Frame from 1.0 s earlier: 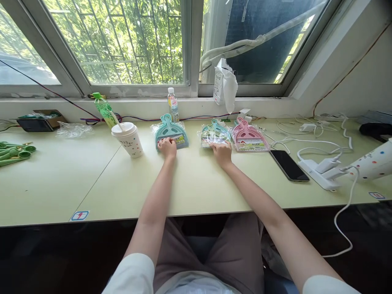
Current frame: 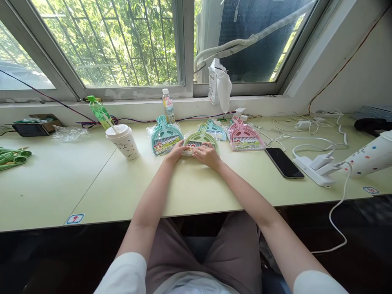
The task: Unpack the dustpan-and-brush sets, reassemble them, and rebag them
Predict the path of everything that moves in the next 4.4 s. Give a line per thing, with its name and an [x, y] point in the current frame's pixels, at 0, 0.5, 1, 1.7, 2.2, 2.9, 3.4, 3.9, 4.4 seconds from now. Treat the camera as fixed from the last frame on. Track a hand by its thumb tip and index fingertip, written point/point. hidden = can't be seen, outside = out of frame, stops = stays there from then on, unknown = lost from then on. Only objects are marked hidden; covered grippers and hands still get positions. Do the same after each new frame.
green dustpan: [200, 141] [195, 132] [191, 130] [196, 135] [198, 139] [204, 136] stops
green hand brush: [200, 142] [195, 133] [192, 132] [197, 136] [199, 139] [204, 136] [208, 135] [210, 134] [207, 136]
clear plastic bag: [200, 141] [195, 132] [192, 130] [196, 134] [194, 137] [175, 130] [171, 131] [167, 122] [157, 124]
colorful paper label card: [195, 149] [197, 142] [195, 141] [201, 142] [203, 144] [208, 140] [211, 138] [213, 137] [211, 139]
left hand: [192, 147]/[191, 140] [185, 144]/[183, 137] [183, 145]/[180, 135] [191, 150]/[192, 146] [183, 138]/[185, 139] [163, 136]/[167, 134] [174, 135]/[175, 133] [170, 136]/[167, 131] [185, 135]/[186, 133]
right hand: [193, 154]/[192, 154] [200, 146]/[202, 150] [201, 144]/[200, 146] [205, 139]/[209, 135] [206, 140]/[210, 136] [212, 136]/[215, 131] [217, 135]/[220, 130] [219, 136]/[222, 130] [217, 137]/[220, 132]

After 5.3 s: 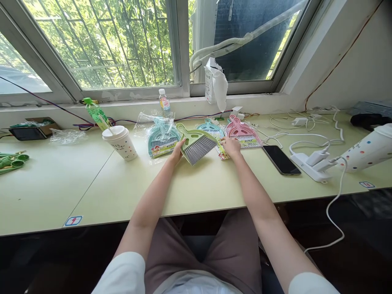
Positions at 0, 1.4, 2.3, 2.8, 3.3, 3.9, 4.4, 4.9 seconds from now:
green dustpan: [196, 144] [196, 148] [196, 153] [196, 154] [197, 155] [204, 164] stops
green hand brush: [197, 146] hidden [219, 155] [218, 158] [205, 155] [204, 165] stops
colorful paper label card: [222, 149] [231, 157] stops
left hand: [185, 138]/[190, 140] [185, 140]/[185, 145] [184, 142]/[184, 148] [185, 147]/[186, 147] [192, 143]/[192, 141] [200, 152]/[200, 151] stops

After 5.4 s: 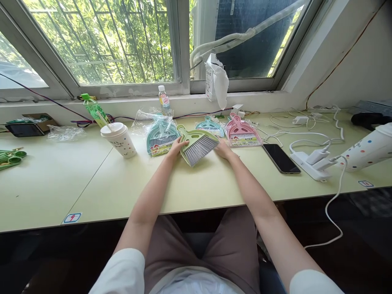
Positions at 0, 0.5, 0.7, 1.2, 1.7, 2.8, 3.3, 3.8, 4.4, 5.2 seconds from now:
green dustpan: [197, 145] [193, 141] [192, 140] [190, 136] [194, 138] [194, 137] [193, 138] [193, 139] [194, 138] [198, 135]
green hand brush: [198, 146] [194, 143] [193, 140] [192, 136] [196, 138] [194, 137] [194, 138] [194, 139] [194, 138] [199, 135]
colorful paper label card: [228, 154] [226, 153] [222, 153] [216, 145] [203, 138] [199, 140] [197, 141] [198, 140] [200, 140] [205, 137]
left hand: [191, 142]/[189, 137] [186, 140]/[184, 135] [186, 140]/[182, 134] [188, 141]/[185, 133] [196, 144]/[190, 134] [194, 142]/[187, 135] [194, 142]/[181, 134] [193, 142]/[181, 132] [193, 143]/[183, 133] [165, 137]/[158, 129]
right hand: [212, 142]/[210, 140] [215, 144]/[213, 137] [219, 154]/[215, 145] [214, 147]/[214, 142] [203, 140]/[206, 137] [200, 141]/[202, 139] [198, 141]/[201, 140] [199, 144]/[200, 140] [199, 143]/[200, 139] [202, 141]/[205, 137]

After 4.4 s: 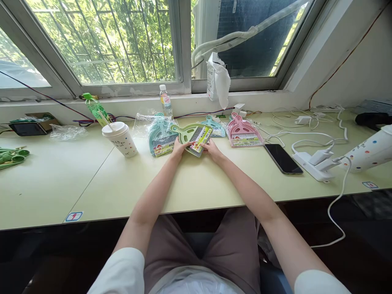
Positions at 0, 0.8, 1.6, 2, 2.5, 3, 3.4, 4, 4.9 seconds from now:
green dustpan: [195, 138] [199, 135] [202, 136] [206, 133] [206, 133] [205, 134] stops
green hand brush: [195, 138] [200, 135] [202, 136] [206, 133] [206, 133] [206, 134] stops
clear plastic bag: [153, 124] [155, 125] [164, 131] [165, 133] [166, 133] [167, 133] [166, 127] stops
colorful paper label card: [201, 140] [206, 137] [209, 136] stops
left hand: [194, 143]/[184, 133] [166, 137]/[159, 128] [169, 139]/[178, 135] [170, 144]/[182, 144] [175, 135]/[175, 136] [187, 147]/[195, 144] [177, 141]/[184, 138] [177, 143]/[183, 135] [171, 143]/[177, 133]
right hand: [200, 143]/[201, 138] [203, 141]/[206, 137] [205, 140]/[209, 136] [209, 139]/[213, 134] [208, 139]/[213, 134] [209, 140]/[212, 135] stops

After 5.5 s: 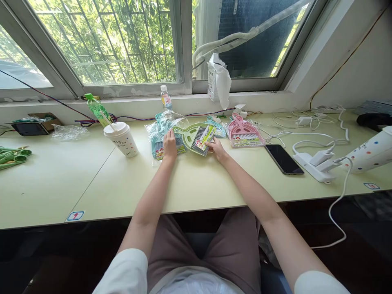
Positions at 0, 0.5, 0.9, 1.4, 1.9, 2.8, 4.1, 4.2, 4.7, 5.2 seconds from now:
clear plastic bag: [168, 125] [179, 126] [187, 125] [191, 122] [191, 122] [193, 123] [193, 130] [194, 130] [199, 130] [199, 131]
left hand: [170, 142]/[173, 129] [176, 143]/[184, 130] [184, 143]/[194, 132] [189, 137]/[189, 126] unknown

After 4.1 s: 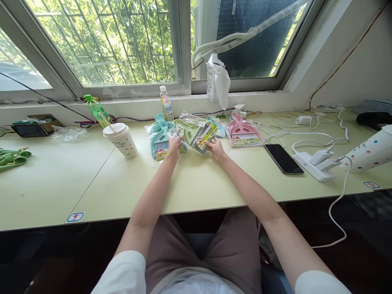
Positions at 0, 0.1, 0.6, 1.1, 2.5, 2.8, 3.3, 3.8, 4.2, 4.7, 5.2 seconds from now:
clear plastic bag: [192, 130] [193, 130] [199, 131] [198, 132] [202, 135] [199, 134] [201, 133] stops
left hand: [184, 134]/[173, 127] [185, 134]/[177, 128] [200, 141]/[198, 136] [199, 143]/[196, 138] [200, 146]/[196, 140] [197, 144]/[193, 139] [199, 143]/[197, 139] [206, 145]/[209, 144] [202, 141]/[202, 139] [199, 142]/[197, 139] [199, 142]/[198, 139]
right hand: [203, 141]/[207, 137] [203, 141]/[207, 136] [203, 139]/[209, 136] [204, 138]/[207, 138] [216, 135]/[218, 136] [212, 135]/[212, 135] [207, 137]/[210, 137] [209, 136]/[213, 137] [209, 136]/[213, 136] [208, 139]/[212, 137] [208, 139]/[211, 138]

